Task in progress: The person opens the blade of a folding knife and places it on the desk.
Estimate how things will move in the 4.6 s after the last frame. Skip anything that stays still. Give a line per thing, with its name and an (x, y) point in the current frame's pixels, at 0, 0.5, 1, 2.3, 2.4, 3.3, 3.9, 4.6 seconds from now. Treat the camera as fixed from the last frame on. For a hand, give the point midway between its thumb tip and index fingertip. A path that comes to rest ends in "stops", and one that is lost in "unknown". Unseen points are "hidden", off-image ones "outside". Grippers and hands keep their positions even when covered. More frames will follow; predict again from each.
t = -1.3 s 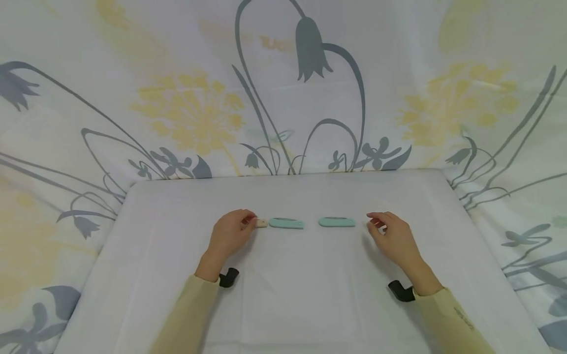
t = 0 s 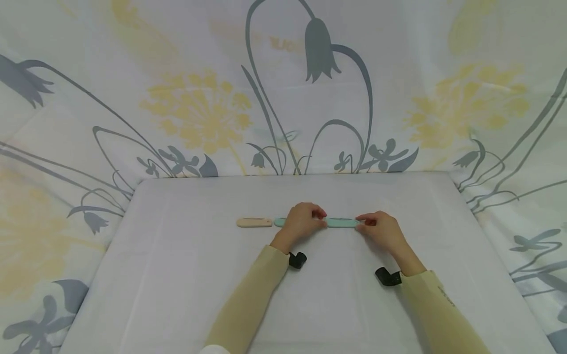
mint green folding knife: (343, 223) (342, 223) (343, 223) (336, 228) (334, 231) (309, 247) (301, 249) (305, 250)
left hand: (328, 220) (329, 220) (331, 219) (326, 223) (324, 226) (305, 245) (301, 249) (301, 250)
right hand: (359, 223) (359, 224) (359, 225) (354, 233) (351, 235) (316, 242) (307, 246) (309, 242)

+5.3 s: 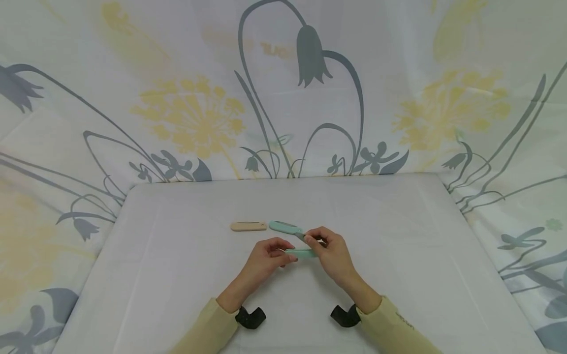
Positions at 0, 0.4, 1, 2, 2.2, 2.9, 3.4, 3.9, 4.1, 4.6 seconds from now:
mint green folding knife: (302, 254) (309, 258) (308, 262) (298, 251) (298, 248) (297, 241) (297, 241) (293, 240) (291, 245) (290, 252)
left hand: (297, 252) (299, 252) (297, 254) (284, 243) (282, 241) (279, 240) (281, 239) (274, 241) (271, 246) (271, 252)
right hand: (306, 237) (303, 235) (303, 240) (326, 227) (328, 227) (334, 227) (335, 228) (329, 233) (327, 237) (324, 247)

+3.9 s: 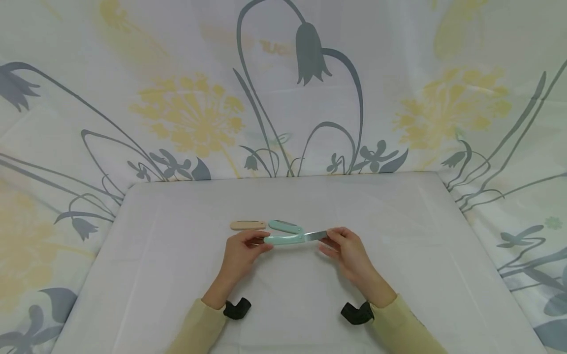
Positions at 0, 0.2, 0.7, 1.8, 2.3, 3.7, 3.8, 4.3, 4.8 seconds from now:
mint green folding knife: (292, 239) (290, 244) (290, 251) stops
left hand: (274, 240) (271, 245) (271, 251) (269, 244) (268, 221) (277, 225) (277, 225) (279, 220) (282, 220)
right hand: (329, 232) (326, 236) (324, 246) (325, 242) (322, 230) (303, 229) (303, 229) (306, 226) (309, 223)

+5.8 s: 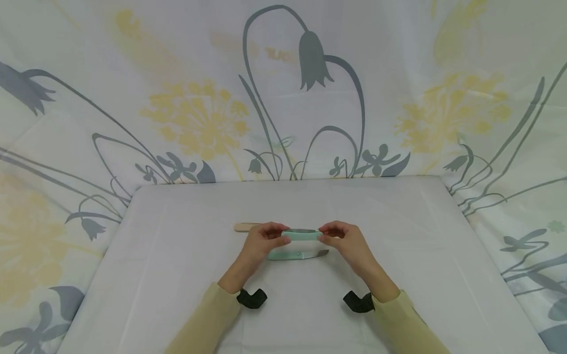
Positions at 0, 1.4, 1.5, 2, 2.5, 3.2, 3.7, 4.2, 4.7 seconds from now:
mint green folding knife: (301, 235) (301, 246) (301, 246) (305, 246) (306, 245) (306, 248) (303, 247) (298, 237) (299, 235)
left hand: (292, 234) (298, 243) (298, 243) (298, 244) (294, 243) (294, 243) (290, 242) (284, 236) (285, 235)
right hand: (321, 234) (304, 238) (305, 237) (310, 230) (318, 222) (314, 220) (319, 218) (330, 216) (334, 218)

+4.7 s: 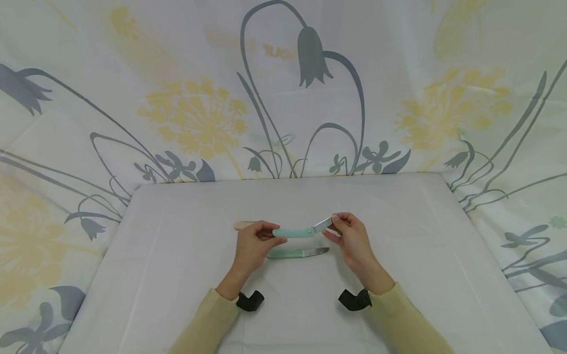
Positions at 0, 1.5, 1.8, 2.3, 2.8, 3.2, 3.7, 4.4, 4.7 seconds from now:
mint green folding knife: (299, 233) (293, 238) (294, 243) (293, 245) stops
left hand: (285, 233) (274, 235) (272, 240) (271, 241) (266, 236) (251, 226) (241, 224) stops
right hand: (334, 216) (328, 231) (326, 237) (325, 240) (325, 234) (312, 228) (289, 224) (269, 225) (269, 226)

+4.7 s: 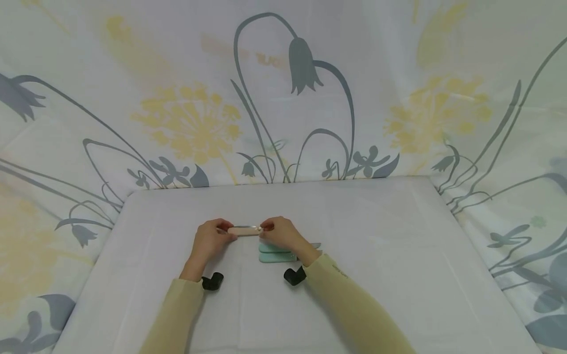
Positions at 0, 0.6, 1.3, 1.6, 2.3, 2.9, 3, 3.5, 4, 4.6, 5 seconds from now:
peach folding knife: (245, 231) (251, 227) (270, 235) (278, 240) (283, 249) (285, 250) (286, 250) (290, 253) (290, 253) (284, 247) (278, 239)
left hand: (237, 230) (242, 228) (261, 233) (269, 238) (281, 247) (283, 248) (282, 248) (282, 250) (281, 247) (273, 243) (264, 235)
right hand: (263, 230) (270, 224) (290, 233) (296, 239) (286, 243) (289, 239) (290, 237) (291, 229) (287, 231) (302, 218) (313, 220)

